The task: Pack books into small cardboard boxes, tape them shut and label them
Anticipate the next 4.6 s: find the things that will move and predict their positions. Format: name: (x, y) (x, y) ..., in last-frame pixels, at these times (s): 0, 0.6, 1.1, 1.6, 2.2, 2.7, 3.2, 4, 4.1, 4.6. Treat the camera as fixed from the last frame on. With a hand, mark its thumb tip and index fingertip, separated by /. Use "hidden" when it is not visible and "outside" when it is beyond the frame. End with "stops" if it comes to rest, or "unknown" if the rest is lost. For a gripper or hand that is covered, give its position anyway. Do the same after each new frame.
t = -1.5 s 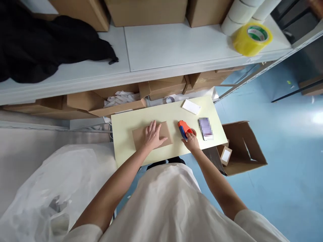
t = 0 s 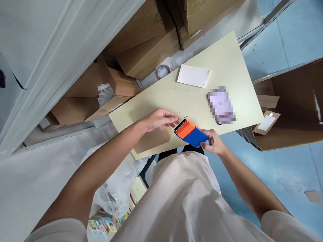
small cardboard box: (150, 137) (150, 137) (150, 137) (150, 132) (150, 134) (147, 135) (145, 135) (154, 136) (154, 136) (149, 130)
orange and blue tape dispenser: (191, 133) (193, 132) (191, 133) (190, 147) (183, 148) (179, 149) (176, 149) (177, 127) (177, 129) (175, 131)
left hand: (178, 115)/(179, 121) (179, 113)/(180, 114) (173, 117)/(170, 115) (164, 119)/(165, 110) (161, 122)/(163, 114) (159, 123)/(163, 114) (155, 136)/(159, 126) (163, 127)/(165, 119) (162, 126)/(164, 119) (148, 114)/(148, 106)
right hand: (198, 145)/(200, 143) (198, 142)/(201, 143) (196, 131)/(193, 139) (191, 144)/(187, 150) (184, 145)/(181, 151) (181, 145)/(178, 151) (179, 143)/(175, 148) (182, 118)/(178, 123) (183, 121)/(178, 127) (178, 121)/(176, 125)

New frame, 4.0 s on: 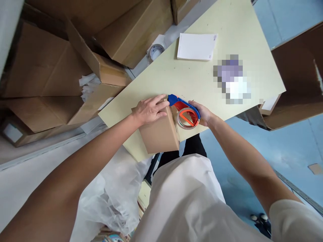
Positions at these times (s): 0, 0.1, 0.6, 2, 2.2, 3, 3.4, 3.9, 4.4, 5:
small cardboard box: (158, 128) (157, 127) (150, 121) (135, 113) (136, 113) (146, 116) (146, 118) (140, 123) (133, 125) (137, 128)
orange and blue tape dispenser: (185, 112) (185, 113) (185, 116) hidden hidden (172, 92) (183, 107) (185, 122) (169, 96) (187, 95)
left hand: (167, 114)/(167, 105) (166, 113)/(167, 106) (147, 100)/(145, 91) (158, 125)/(147, 93) (157, 125)/(147, 93) (151, 120)/(130, 92) (152, 121)/(132, 92) (140, 124)/(115, 115) (146, 126)/(123, 109) (150, 130)/(130, 110)

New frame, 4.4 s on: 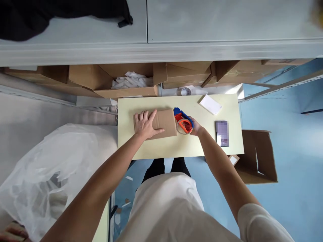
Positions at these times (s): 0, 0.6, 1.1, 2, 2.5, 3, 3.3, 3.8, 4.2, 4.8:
small cardboard box: (156, 124) (157, 129) (159, 128) (161, 126) (161, 128) (161, 127) (168, 133) (169, 131) (168, 133) (171, 134)
orange and blue tape dispenser: (184, 121) (195, 126) (204, 107) outside outside outside stops
left hand: (163, 130)/(156, 110) (164, 135)/(159, 114) (165, 134)/(160, 113) (152, 135)/(147, 122) (154, 139)/(157, 129) (149, 148)/(144, 136) (147, 144)/(146, 135) (152, 139)/(150, 133) (157, 145)/(157, 133) (169, 144)/(168, 130)
right hand: (185, 118)/(181, 121) (187, 123)/(192, 123) unknown

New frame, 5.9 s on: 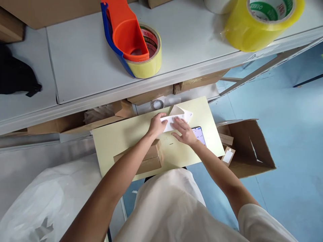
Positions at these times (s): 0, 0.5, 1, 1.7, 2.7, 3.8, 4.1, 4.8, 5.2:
white adhesive label: (172, 122) (161, 121) (158, 125) (153, 127) (124, 188) (131, 191) (131, 189) (117, 193) (128, 190)
left hand: (167, 121)/(166, 116) (170, 121)/(172, 117) (169, 118)/(170, 121) (153, 116)/(154, 117) (92, 237)/(102, 215) (99, 230)/(108, 224) (103, 226)/(112, 216) (106, 222)/(116, 218) (102, 224)/(108, 223)
right hand: (175, 131)/(173, 122) (175, 122)/(173, 123) (178, 122)/(174, 121) (176, 127)/(172, 117) (107, 224)/(103, 208) (122, 224)/(109, 224) (122, 218)/(110, 220) (106, 227)/(103, 222) (115, 209)/(116, 207)

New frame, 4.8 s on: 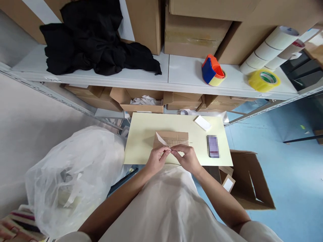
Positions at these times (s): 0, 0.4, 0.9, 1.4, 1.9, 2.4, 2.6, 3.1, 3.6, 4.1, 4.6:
white adhesive label: (169, 144) (176, 144) (178, 139) (191, 143) (182, 141) (175, 145) (177, 145) (170, 151) (171, 140) stops
white label backing paper: hidden (165, 138) (157, 135) (143, 99) hidden hidden hidden hidden hidden hidden hidden
left hand: (170, 151)/(172, 154) (170, 149)/(170, 152) (146, 132)/(144, 133) (142, 100)/(143, 101) (167, 132)/(164, 126) (169, 145)/(169, 147) (165, 143)/(163, 145) (159, 148)/(158, 150) (161, 139)/(161, 140) (158, 138)/(154, 133) (166, 150)/(167, 137)
right hand: (172, 151)/(168, 150) (176, 146)/(173, 148) (191, 140)/(189, 144) (199, 142)/(196, 146) (188, 141)/(186, 145) (184, 147)/(183, 143) (190, 145)/(192, 141) (181, 148)/(181, 150) (180, 139)/(180, 141) (182, 140)/(185, 135) (171, 149)/(176, 136)

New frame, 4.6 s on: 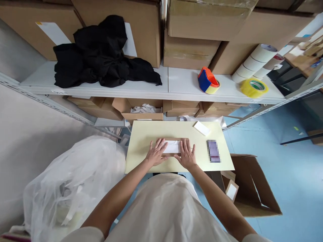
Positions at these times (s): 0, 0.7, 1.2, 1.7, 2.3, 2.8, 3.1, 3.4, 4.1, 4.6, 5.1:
small cardboard box: (172, 147) (173, 146) (241, 177) (301, 207) hidden hidden hidden hidden hidden hidden hidden
white adhesive label: (172, 147) (172, 146) (233, 175) (296, 201) hidden hidden hidden hidden hidden hidden hidden
left hand: (168, 156)/(168, 143) (162, 145)/(157, 142) (222, 168)/(214, 153) (285, 193)/(275, 179) (198, 165)/(196, 159) (121, 202)/(121, 194) outside/(80, 241) outside outside outside outside
right hand: (173, 155)/(177, 142) (184, 150)/(188, 146) (253, 197)/(252, 190) (295, 225)/(303, 224) (219, 168)/(215, 163) (135, 192)/(132, 193) (89, 224)/(89, 227) outside outside outside outside

